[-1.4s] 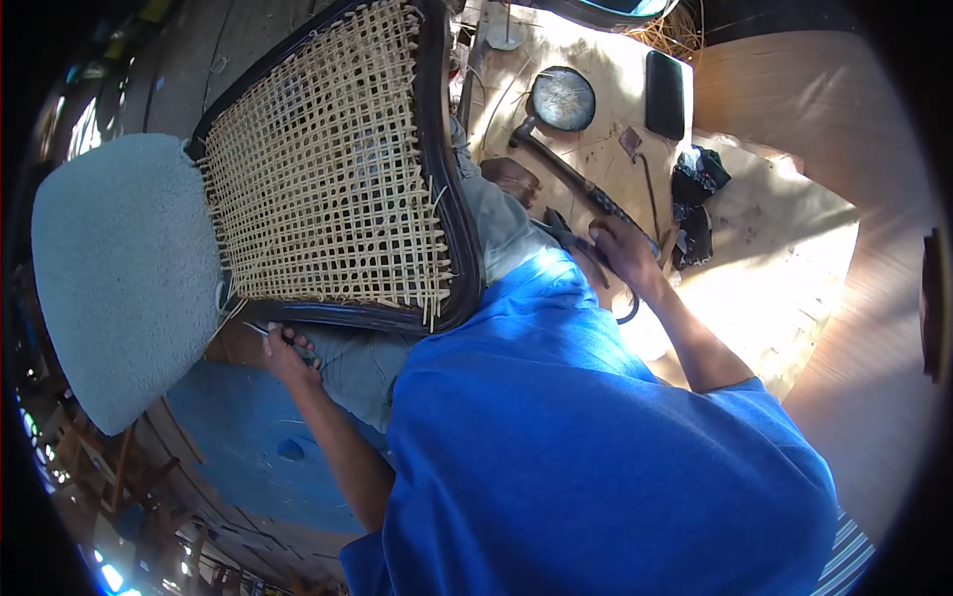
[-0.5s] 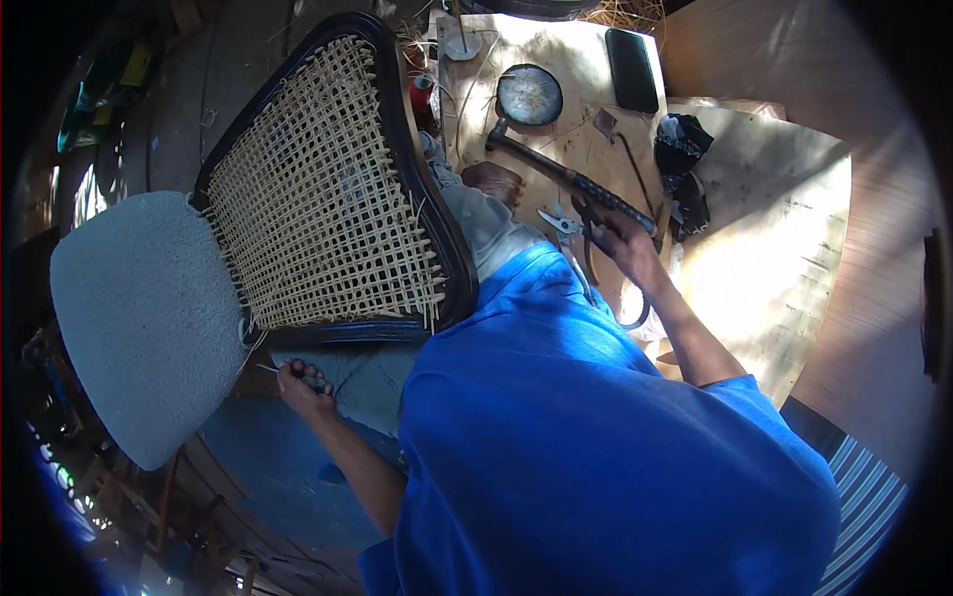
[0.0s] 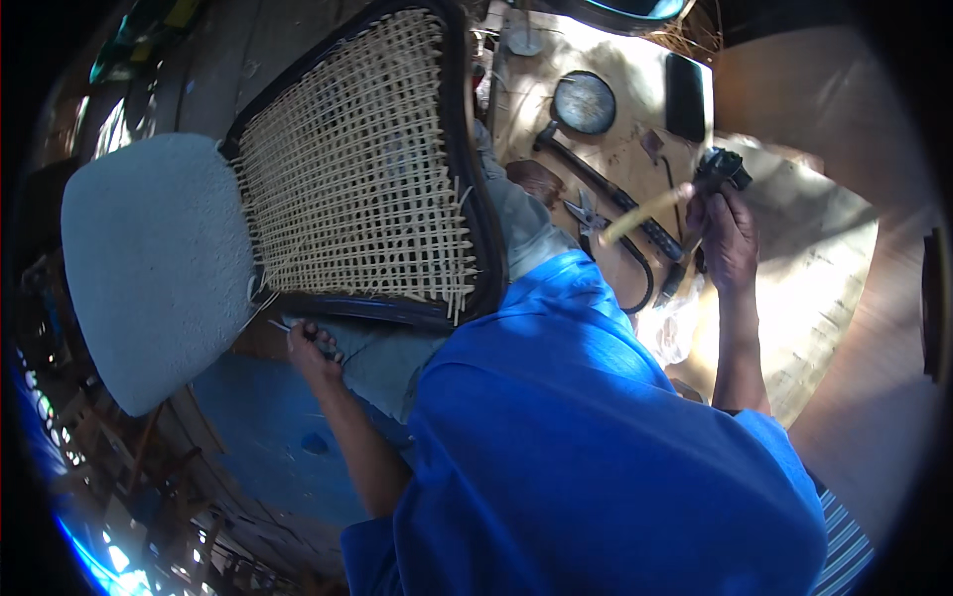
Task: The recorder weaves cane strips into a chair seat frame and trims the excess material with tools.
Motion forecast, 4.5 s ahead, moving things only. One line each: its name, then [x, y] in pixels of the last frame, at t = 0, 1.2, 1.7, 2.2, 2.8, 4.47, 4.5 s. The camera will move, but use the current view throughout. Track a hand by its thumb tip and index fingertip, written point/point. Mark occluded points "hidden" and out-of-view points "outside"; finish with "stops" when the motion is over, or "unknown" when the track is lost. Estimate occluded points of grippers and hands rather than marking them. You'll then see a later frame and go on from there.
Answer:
small knife: [302, 337] [262, 318] [271, 289] [284, 293] [278, 312] [318, 319] [317, 320]
metal pliers: [697, 186] [383, 386] [291, 203] [295, 262] [279, 267] [285, 266] [267, 259]
left hand: [297, 320]/[304, 323] [262, 306]/[262, 299] [273, 285]/[278, 281] [285, 289]/[288, 281] [267, 295]/[271, 286] [319, 291]/[321, 306] [318, 291]/[320, 305]
right hand: [712, 192]/[696, 178] [395, 402]/[393, 389] [306, 195]/[311, 184] [302, 240]/[293, 224] [274, 237]/[268, 233] [291, 225]/[277, 221] [278, 222]/[263, 218]

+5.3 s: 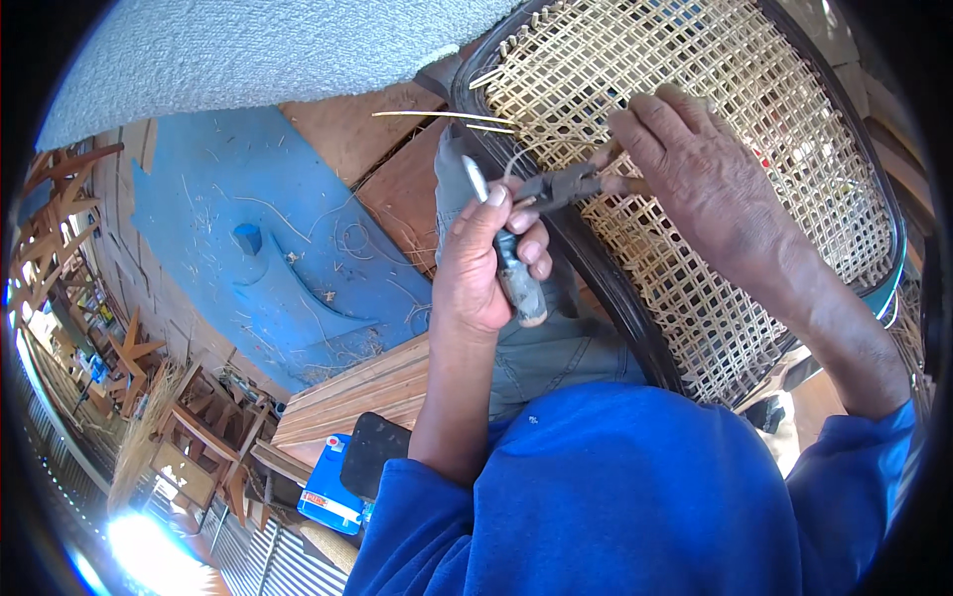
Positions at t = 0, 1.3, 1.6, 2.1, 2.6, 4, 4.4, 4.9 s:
small knife: [503, 243] [523, 234] [501, 315] [379, 443] [492, 426] [451, 441] [437, 434] [464, 459]
metal pliers: [587, 183] hidden [598, 211] [544, 326] [779, 187] hidden hidden hidden
small wooden peg: [523, 203] [571, 209] [528, 255] [398, 418] hidden hidden hidden hidden
thin cane strip: [548, 140] [548, 140] hidden hidden hidden [583, 128] [551, 114] [620, 102]
left hand: [488, 190]/[514, 189] [544, 203]/[556, 194] [509, 272]/[532, 259] [394, 430]/[397, 424] [497, 426]/[497, 428] [459, 433]/[456, 430] [448, 417]/[451, 437] [468, 446]/[462, 419]
right hand: [628, 182]/[618, 119] outside [667, 213]/[657, 182] [571, 345]/[543, 303] [767, 241]/[768, 190] [636, 132]/[621, 101] [586, 119]/[580, 107] [611, 89]/[608, 72]

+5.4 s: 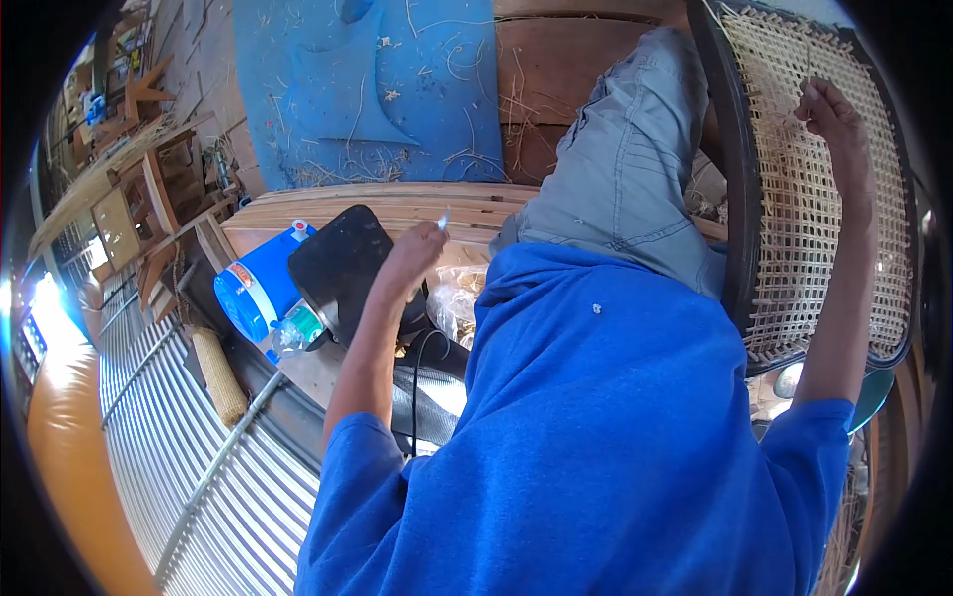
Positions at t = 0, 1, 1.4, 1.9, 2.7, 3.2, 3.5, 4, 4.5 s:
small knife: [432, 243] [471, 292] [502, 159] hidden hidden hidden [736, 60] [753, 55] [728, 41]
thin cane strip: [804, 89] hidden hidden [785, 108] [791, 120] [777, 106] [765, 95] [786, 86] [781, 104]
left hand: [445, 226]/[439, 236] [468, 308]/[466, 303] [500, 160]/[490, 162] [760, 88]/[739, 72] [767, 110]/[758, 101] [773, 114]/[756, 96] [732, 51]/[708, 37] [747, 30]/[720, 26] [773, 84]/[758, 81]
right hand: [803, 85]/[794, 79] [832, 114]/[824, 111] [804, 115]/[798, 111] [793, 117]/[788, 120] [808, 133]/[810, 141] [786, 108]/[788, 110] [793, 128]/[791, 130] [796, 83]/[793, 106] [804, 108]/[801, 111]

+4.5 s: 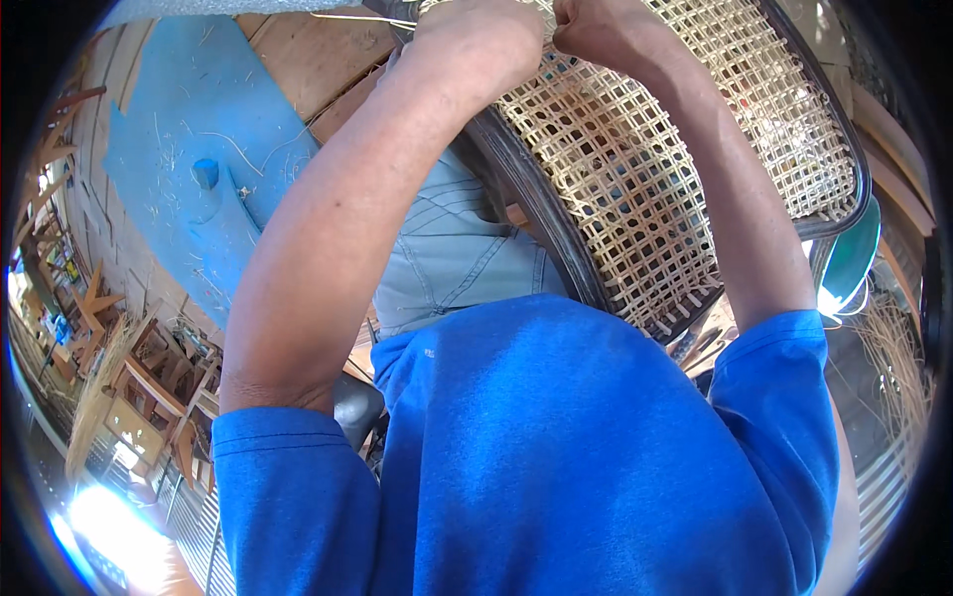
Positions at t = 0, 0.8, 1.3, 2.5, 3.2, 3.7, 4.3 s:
small knife: [440, 30] [403, 43] [469, 49] hidden hidden hidden [411, 31]
thin cane strip: [546, 36] [489, 45] [490, 29] [520, 32] [471, 29] [437, 30] [455, 45]
left hand: [515, 28]/[508, 34] [403, 39]/[371, 53] [433, 46]/[433, 44] [483, 33]/[475, 36] [442, 13]/[422, 15] [421, 7]/[402, 25] [436, 35]/[431, 51]
right hand: [572, 19]/[577, 23] [543, 54]/[530, 47] [512, 25]/[515, 33] [523, 1]/[518, 8] [529, 23]/[523, 14] [471, 20]/[460, 27] [484, 32]/[469, 45]

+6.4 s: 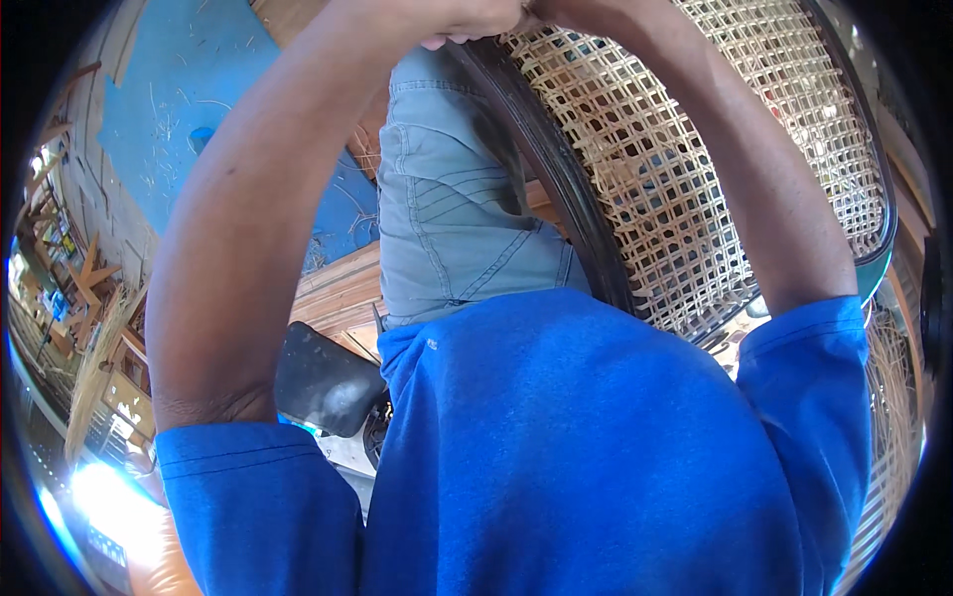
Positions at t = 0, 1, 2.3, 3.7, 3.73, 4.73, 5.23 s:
small knife: hidden [466, 15] hidden [392, 7] [392, 7] [410, 40] [415, 48]
thin cane strip: hidden [488, 9] [467, 6] [447, 22] [448, 22] [486, 31] [518, 9]
left hand: outside/[472, 7] [410, 3]/[392, 1] outside [418, 8]/[408, 15] [418, 9]/[410, 15] [446, 29]/[441, 31] [450, 36]/[455, 37]
right hand: outside outside outside outside outside [496, 9]/[508, 7] [532, 6]/[544, 14]

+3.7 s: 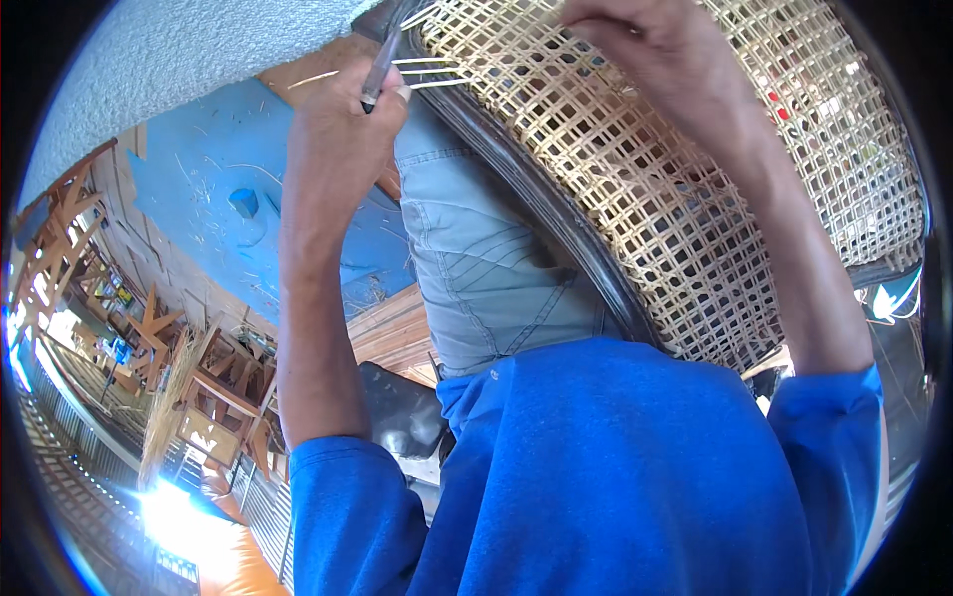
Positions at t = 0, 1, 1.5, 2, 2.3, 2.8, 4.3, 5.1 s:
small knife: [375, 82] [405, 111] [413, 114] [410, 97] [421, 75] hidden hidden hidden
thin cane strip: [436, 83] [479, 83] [506, 48] [482, 52] [470, 52] hidden hidden hidden
left hand: [400, 81]/[397, 82] [435, 95]/[433, 94] [443, 99]/[449, 94] [434, 94]/[437, 104] [408, 95]/[392, 108] [404, 50]/[376, 59] [403, 40]/[393, 44] [393, 57]/[381, 74]
right hand: [573, 19]/[561, 34] [481, 60]/[493, 51] [518, 44]/[534, 48] [490, 31]/[500, 34] [507, 25]/[513, 32] [487, 26]/[491, 31] [499, 24]/[487, 30] [480, 30]/[470, 36]

